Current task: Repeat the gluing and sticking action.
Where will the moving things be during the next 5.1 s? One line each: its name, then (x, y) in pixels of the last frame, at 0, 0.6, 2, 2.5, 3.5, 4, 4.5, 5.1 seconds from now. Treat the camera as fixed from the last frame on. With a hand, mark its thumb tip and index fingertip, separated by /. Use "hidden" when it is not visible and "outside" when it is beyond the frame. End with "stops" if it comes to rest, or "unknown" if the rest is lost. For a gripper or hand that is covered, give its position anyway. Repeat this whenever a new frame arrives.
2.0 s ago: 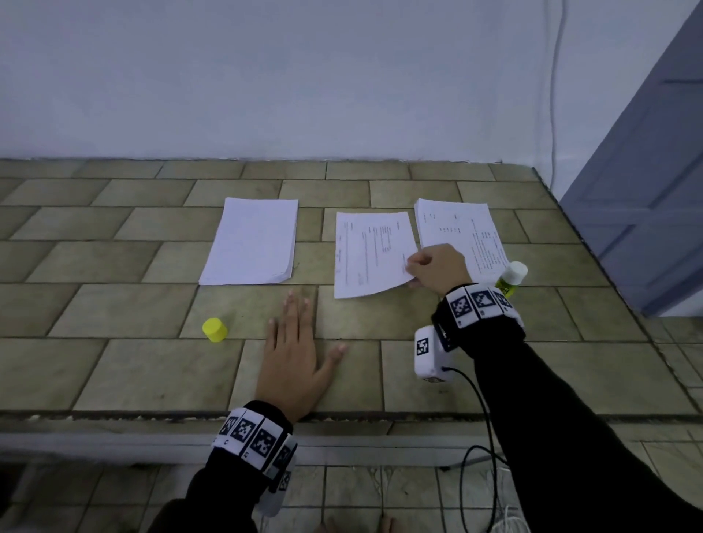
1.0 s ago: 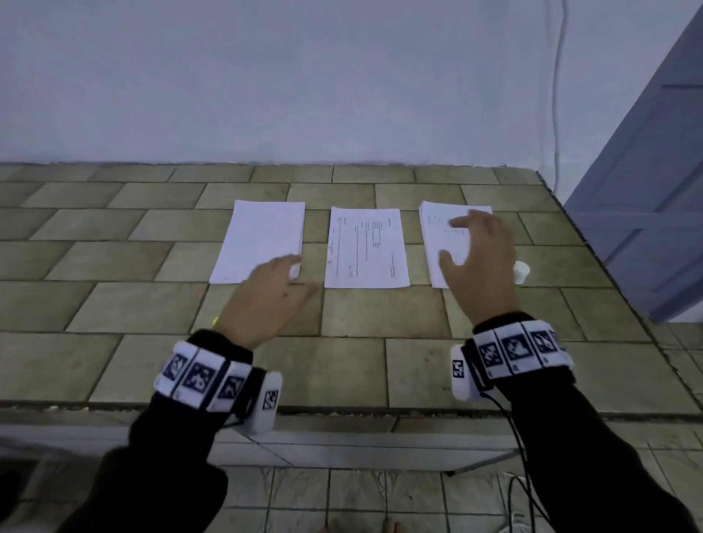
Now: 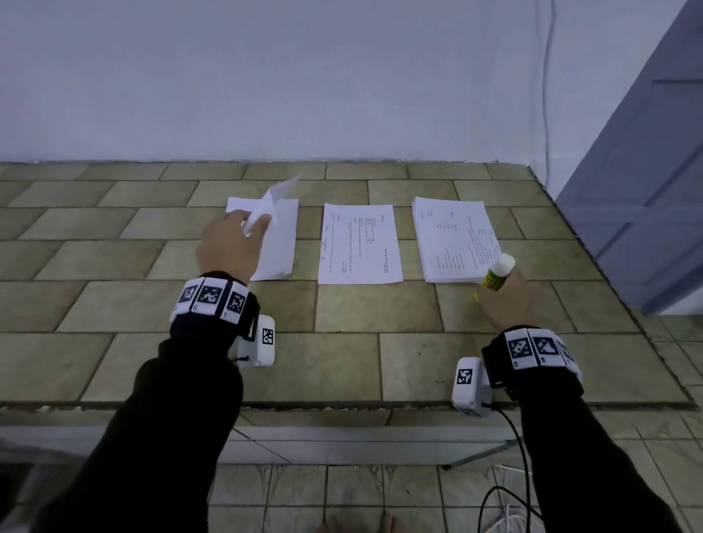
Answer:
blank white sheet: (267, 207) (378, 341) (375, 347) stops
yellow glue stick: (495, 277) (490, 280) (321, 289) (407, 286) (322, 317) (431, 313) (355, 346) (362, 357)
left hand: (265, 214)/(252, 224) (325, 382)/(346, 346) (337, 352)/(310, 303) (334, 351)/(311, 306) (345, 358)/(315, 304) (340, 354)/(311, 306) (315, 336)/(313, 309) (314, 336)/(313, 308)
right hand: (485, 287)/(497, 273) (481, 291)/(495, 277) (315, 293)/(325, 275) (401, 292)/(408, 284) (314, 331)/(321, 315) (421, 325)/(433, 328) (344, 362)/(355, 356) (355, 373)/(362, 364)

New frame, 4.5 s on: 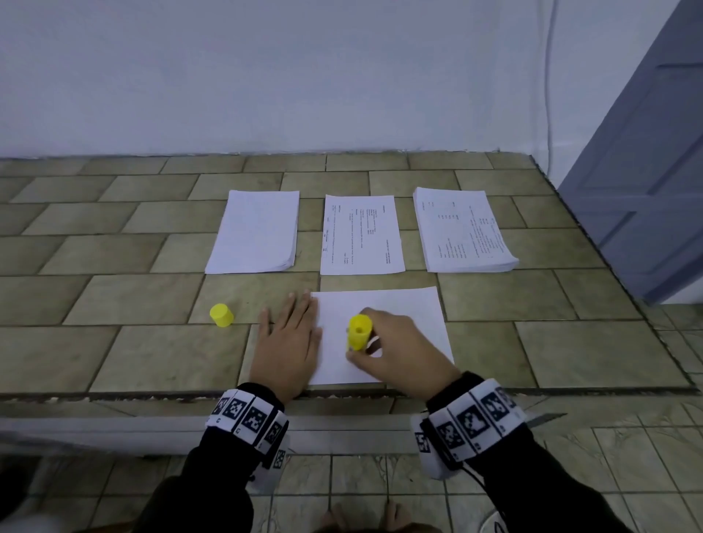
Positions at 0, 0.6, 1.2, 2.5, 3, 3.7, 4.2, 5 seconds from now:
yellow glue stick: (358, 334) (365, 345) (443, 337) (340, 289) (391, 336) (372, 287) (423, 325) (431, 272)
left hand: (318, 326)/(315, 300) (317, 326)/(315, 299) (318, 328)/(316, 296) (314, 329)/(316, 300) (351, 353)/(314, 296) stops
right hand: (347, 351)/(358, 345) (358, 362)/(365, 352) (431, 356)/(433, 331) (337, 301)/(342, 291) (381, 347)/(384, 336) (366, 303)/(373, 290) (412, 339)/(417, 329) (425, 287)/(428, 274)

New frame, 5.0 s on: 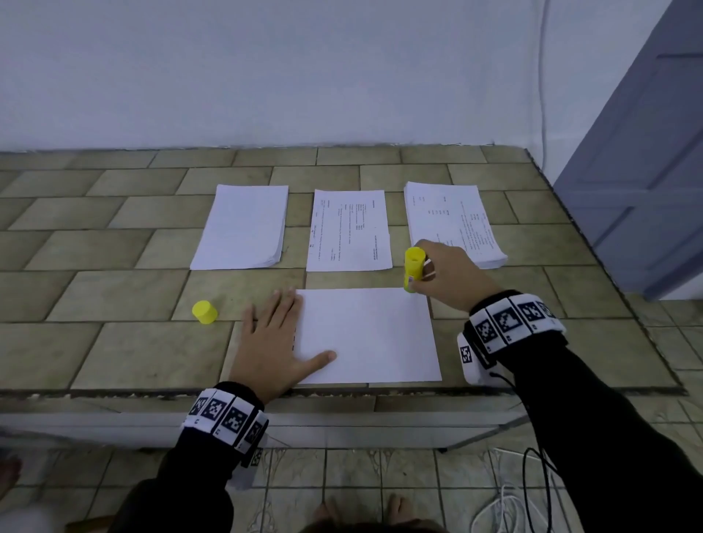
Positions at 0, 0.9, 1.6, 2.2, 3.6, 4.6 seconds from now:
yellow glue stick: (414, 269) (491, 261) stops
printed text sheet: (451, 222) (451, 222) (451, 222) (439, 221) (365, 316) (360, 331)
left hand: (332, 351)/(298, 293) (330, 345)/(299, 296) (328, 342)/(301, 293) (323, 338)/(302, 290) (302, 303)/(316, 292) (303, 337)/(306, 312)
right hand: (409, 283)/(413, 271) (483, 268)/(505, 255) (433, 224)/(432, 209) (430, 252)/(436, 249) (422, 320)/(424, 305) (420, 347)/(417, 325)

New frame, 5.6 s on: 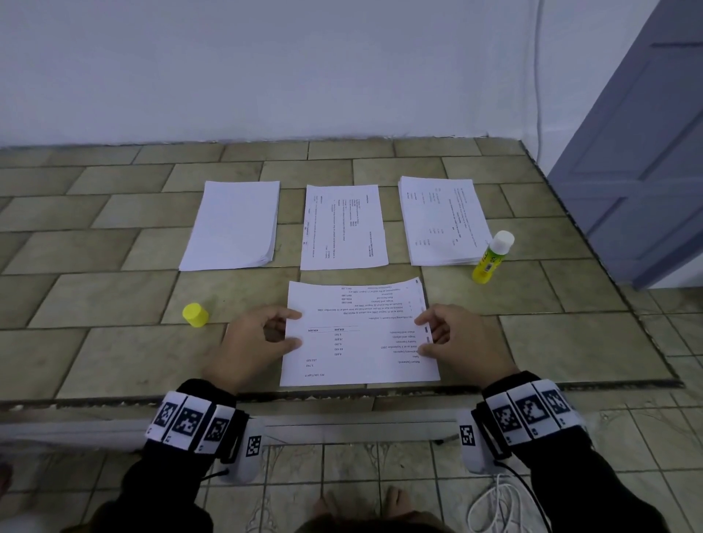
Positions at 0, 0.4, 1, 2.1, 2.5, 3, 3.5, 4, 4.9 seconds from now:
printed text sheet: (358, 332) (363, 333) (363, 333) (363, 333) (363, 333) (363, 333) (363, 333) (366, 335) (357, 234)
left hand: (299, 341)/(301, 315) (319, 313)/(306, 285) (321, 321)/(305, 293) (319, 323)/(305, 292) (319, 324)/(305, 296) (321, 324)/(302, 292) (320, 325)/(302, 298) (322, 320)/(301, 291) (325, 319)/(292, 275)
right hand: (418, 347)/(415, 324) (417, 342)/(411, 319) (325, 345)/(341, 322) (409, 327)/(421, 289) (326, 333)/(335, 297) (383, 321)/(396, 285) (335, 326)/(345, 291) (409, 295)/(408, 287) (419, 240)/(420, 232)

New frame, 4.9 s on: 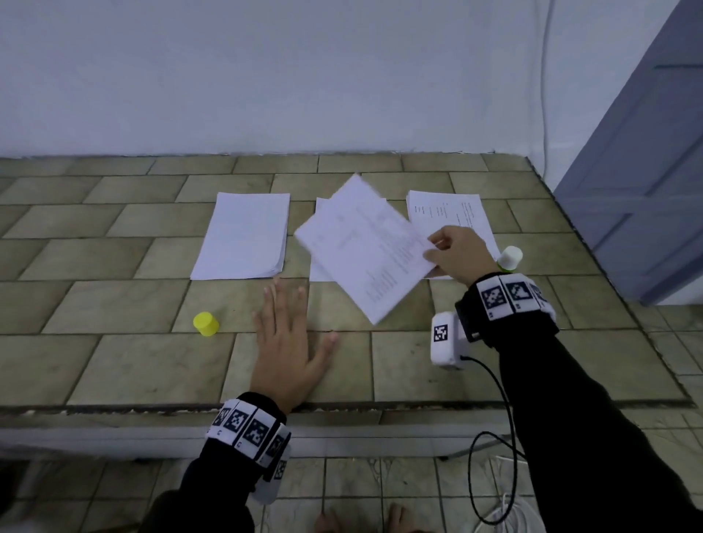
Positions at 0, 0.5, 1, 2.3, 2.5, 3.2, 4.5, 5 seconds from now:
yellow glue stick: (506, 262) (506, 262) (506, 262) (501, 272) (501, 272) (483, 276) (315, 288) (385, 287)
printed text sheet: (367, 247) (360, 236) (351, 238) stops
blank white sheet: (244, 235) (244, 235) (244, 235) (248, 232) (267, 219) (382, 346) (378, 355) (378, 355)
left hand: (334, 330)/(302, 286) (336, 334)/(316, 301) (335, 334)/(317, 305) (259, 250)/(237, 246) (264, 228)/(245, 224) (321, 385)/(343, 344) (328, 358)/(317, 313) (326, 358)/(314, 313)
right hand: (427, 254)/(428, 245) (386, 258)/(388, 247) (383, 271)/(377, 258) (493, 269)/(509, 257) (495, 269)/(509, 255) (477, 273)/(487, 253) (315, 303)/(321, 288) (378, 299)/(386, 288)

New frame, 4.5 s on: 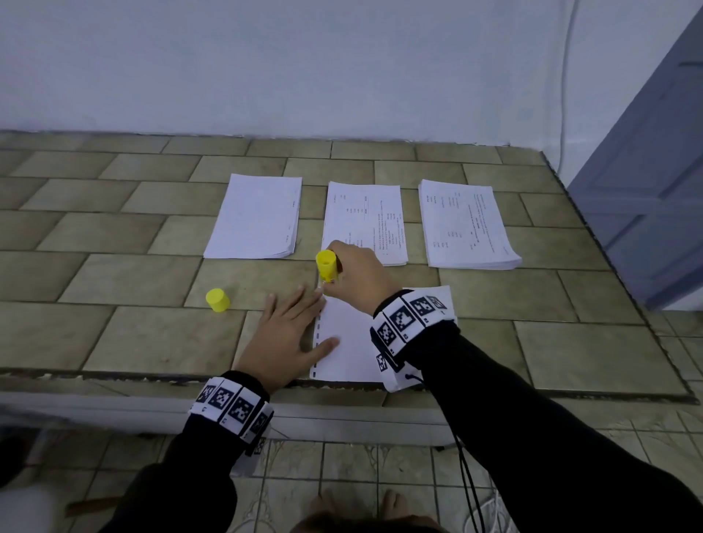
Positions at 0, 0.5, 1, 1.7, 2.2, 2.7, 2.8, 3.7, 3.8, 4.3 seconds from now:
yellow glue stick: (327, 268) (396, 270) (440, 265) (363, 303) (467, 307) (333, 343) (324, 345) (470, 343) (459, 337) (331, 342)
left hand: (336, 338)/(326, 295) (334, 338)/(323, 295) (339, 345)/(323, 293) (342, 349)/(324, 295) (330, 333)/(324, 295) (319, 329)/(323, 297) (316, 331)/(321, 298) (316, 323)/(324, 296) stops
right hand: (325, 284)/(332, 269) (387, 284)/(396, 272) (429, 281)/(440, 270) (353, 318)/(361, 308) (455, 320)/(465, 315) (328, 360)/(336, 348) (321, 360)/(327, 346) (460, 361)/(463, 350) (448, 355)/(456, 346) (328, 362)/(331, 344)

